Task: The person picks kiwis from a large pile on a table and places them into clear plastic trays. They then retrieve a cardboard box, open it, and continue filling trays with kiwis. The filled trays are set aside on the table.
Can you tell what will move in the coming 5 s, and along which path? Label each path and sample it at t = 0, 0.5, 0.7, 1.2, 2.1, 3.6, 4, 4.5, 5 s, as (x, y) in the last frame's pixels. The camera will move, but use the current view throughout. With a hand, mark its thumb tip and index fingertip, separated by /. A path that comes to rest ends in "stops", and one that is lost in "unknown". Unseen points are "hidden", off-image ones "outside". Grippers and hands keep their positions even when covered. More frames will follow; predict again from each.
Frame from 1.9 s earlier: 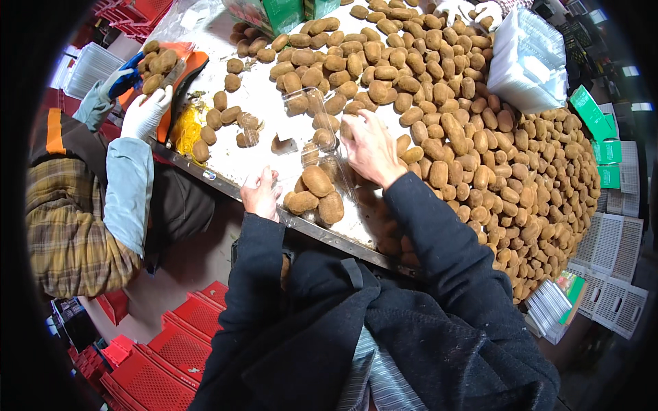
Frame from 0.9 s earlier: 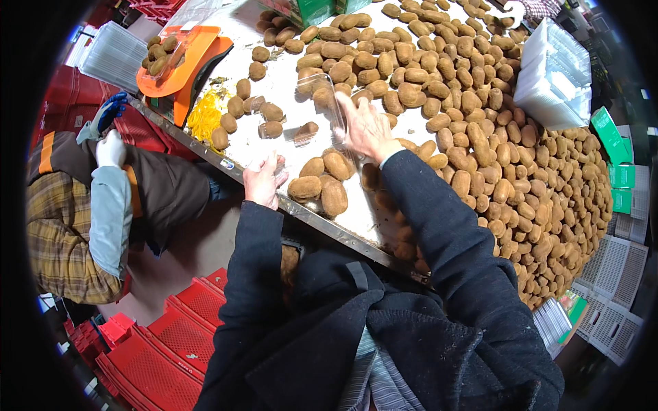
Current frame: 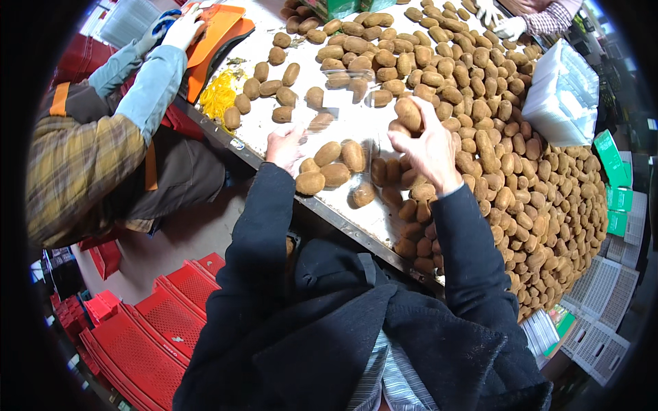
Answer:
clear plastic clamshell tray: (337, 134) (340, 144) (339, 143) (315, 135) (327, 130) (352, 101) stops
brown kiwi: (362, 194) (362, 194) (362, 194) (362, 194) (362, 194) (378, 211) (374, 163) (367, 117) hidden
handful of brown kiwis: (406, 118) (359, 168) (355, 170) (334, 161) (340, 157) (347, 131) hidden hidden hidden
left hand: (302, 122)/(305, 130) (308, 128)/(310, 132) (308, 135)/(311, 137) (278, 130)/(285, 132) (296, 122)/(301, 124) (353, 203)/(349, 187) (346, 168)/(340, 142) (334, 110)/(344, 94) (356, 122)/(360, 112)
right hand: (391, 131)/(410, 99) (370, 170)/(378, 157) (388, 187)/(387, 175) (351, 157)/(345, 132) (373, 136)/(386, 129) (440, 237)/(446, 233) (433, 241)/(437, 236) (431, 253)/(435, 248) (530, 309)/(533, 309)

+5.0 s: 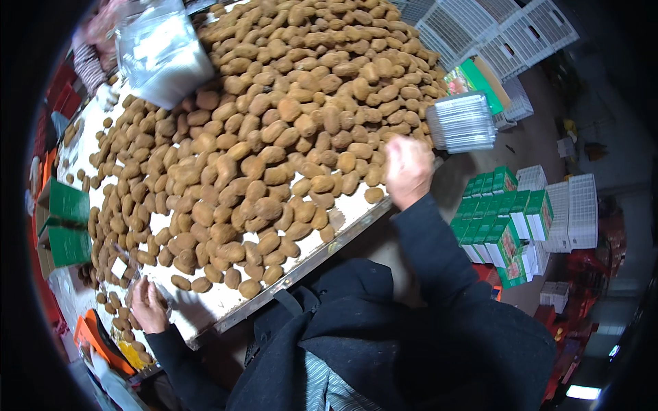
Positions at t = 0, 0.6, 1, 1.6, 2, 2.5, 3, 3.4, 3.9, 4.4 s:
clear plastic clamshell tray: hidden hidden (487, 114) (504, 105) (443, 89) (208, 263) (180, 322) (182, 323) (183, 309) (183, 303)
oblong brown kiwi: hidden hidden hidden hidden hidden hidden hidden (187, 250) (192, 311) (180, 318)
left hand: (150, 285)/(145, 276) (243, 235)/(234, 227) (251, 227)/(243, 219) (256, 226)/(250, 220) (312, 209)/(293, 188) (189, 290)/(183, 279) (185, 342)/(182, 336) (178, 348)/(177, 338) (180, 330)/(179, 326) (171, 325)/(174, 323)
right hand: (394, 148)/(397, 143) (476, 116)/(475, 117) (477, 117)/(473, 120) (503, 106)/(507, 116) (443, 101)/(448, 93) (234, 298)/(222, 297) (207, 309)/(188, 299) (196, 253)/(184, 236) (201, 318)/(192, 298) (180, 252)/(172, 242)

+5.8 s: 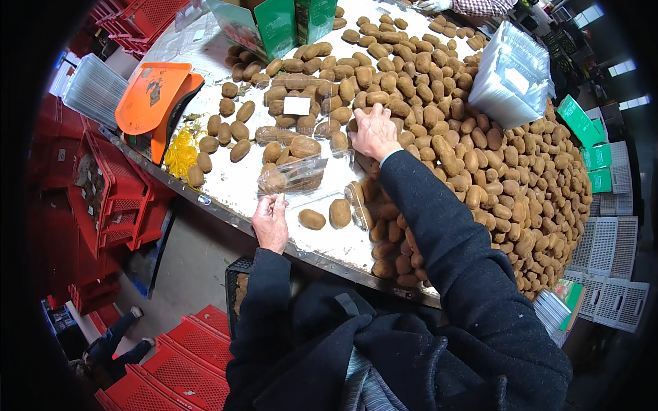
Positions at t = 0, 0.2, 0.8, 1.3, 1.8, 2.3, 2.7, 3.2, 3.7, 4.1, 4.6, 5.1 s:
handful of brown kiwis: (362, 123) (364, 130) (358, 200) (319, 213) (319, 213) (319, 213) (319, 213) (318, 205) (315, 214) (310, 219) (306, 217) (304, 215)
handful of brown kiwis: hidden hidden hidden hidden (344, 118) (338, 125) (360, 124) (379, 216) (397, 201) (335, 226) stops
left hand: (280, 198)/(280, 200) (281, 197)/(281, 200) (280, 191)/(286, 199) (283, 191)/(284, 197) (282, 196)/(280, 202) (284, 195)/(281, 201) (287, 197)/(277, 196) (328, 229)/(327, 227) (321, 229)/(312, 213) (317, 236)/(302, 219) (308, 227)/(297, 211) (295, 221)/(292, 211)
right hand: (354, 136)/(359, 116) (359, 143)/(359, 124) (353, 209)/(354, 188) (364, 187)/(360, 174) (346, 135)/(345, 112) (330, 144)/(329, 126) (355, 135)/(362, 118) (394, 224)/(381, 192) (391, 194)/(388, 173) (347, 223)/(347, 204) (399, 234)/(399, 228) (330, 230)/(337, 226)

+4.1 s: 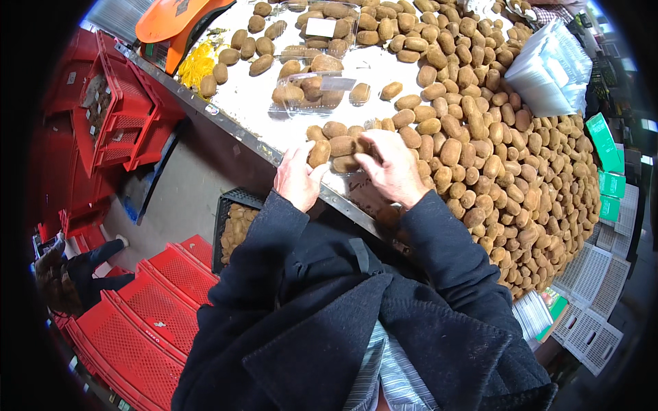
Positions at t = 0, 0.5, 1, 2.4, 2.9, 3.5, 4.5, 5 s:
large brown kiwi: hidden hidden hidden (411, 174) (333, 153) (312, 139) stops
large brown kiwi: hidden hidden hidden (440, 175) (394, 160) (356, 163) stops
oblong brown kiwi: hidden hidden hidden hidden hidden hidden (448, 150) (425, 147)
left hand: (324, 166)/(313, 145) (316, 155)/(308, 137) (304, 146)/(303, 137) (417, 188)/(410, 167) (337, 162)/(320, 136) (348, 163)/(348, 151) (296, 158)/(290, 156) (299, 161)/(293, 161)
right hand: (360, 156)/(365, 136) (413, 180)/(414, 174) (339, 165)/(347, 161) (430, 177)/(445, 172) (390, 175)/(398, 151) (417, 180)/(422, 170) (456, 143)/(460, 137) (422, 155)/(422, 131)

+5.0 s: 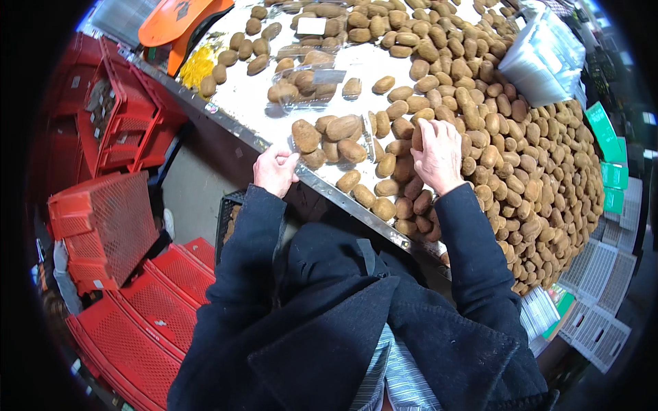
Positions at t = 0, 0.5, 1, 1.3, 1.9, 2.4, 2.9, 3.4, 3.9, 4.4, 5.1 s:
clear plastic clamshell tray: hidden hidden hidden hidden hidden hidden (540, 327) (548, 336) (570, 311) (425, 187) (390, 174)
clear plastic clamshell tray: hidden hidden hidden hidden hidden hidden (539, 326) (547, 336) (568, 310) (436, 197) (400, 182)
oblong brown kiwi: (419, 138) (326, 149) stops
left hand: (296, 156)/(291, 157) (299, 160)/(294, 156) (275, 144)/(270, 136) (324, 139)/(324, 134) (436, 223)/(434, 220) (447, 245)/(444, 239) (440, 240)/(437, 235) (411, 205)/(407, 200) (445, 226)/(442, 215) (396, 201)/(391, 187) (374, 185)/(371, 180)
right hand: (417, 147)/(416, 123) (359, 172)/(358, 148) (423, 207)/(427, 200) (496, 241)/(502, 237) (536, 322)/(534, 323) (537, 327)/(533, 325) (540, 329)/(535, 334) (554, 343)/(549, 346) (568, 317)/(571, 317) (426, 273)/(428, 266) (399, 269)/(397, 259)

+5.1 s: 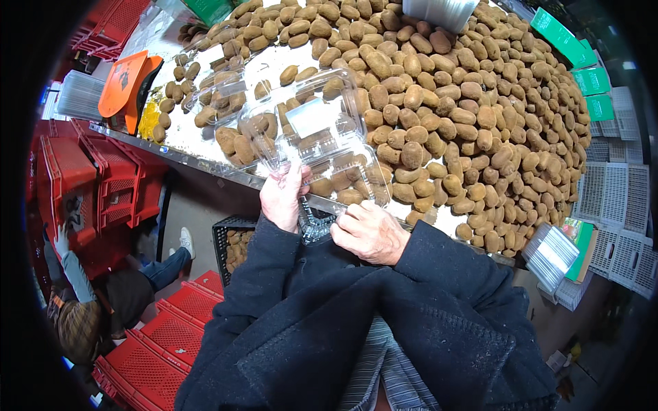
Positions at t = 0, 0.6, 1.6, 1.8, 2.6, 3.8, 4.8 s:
clear plastic clamshell tray: (317, 152) (346, 137) (315, 87) (313, 92) stops
clear plastic clamshell tray: (320, 155) (356, 142) (542, 138) stops
small brown kiwi: hidden hidden hidden (387, 154) (390, 159) (248, 251) hidden
left hand: (295, 166)/(299, 163) (298, 149)/(292, 129) (295, 104)/(284, 91) (380, 164)/(388, 134) (390, 161)/(389, 137) (254, 244)/(238, 240) (390, 156)/(376, 144)
right hand: (345, 241)/(337, 231) (371, 208)/(366, 199) (511, 159)/(519, 150) (409, 160)/(421, 141) (430, 163)/(432, 165) (404, 152)/(409, 124) (411, 180)/(408, 157)

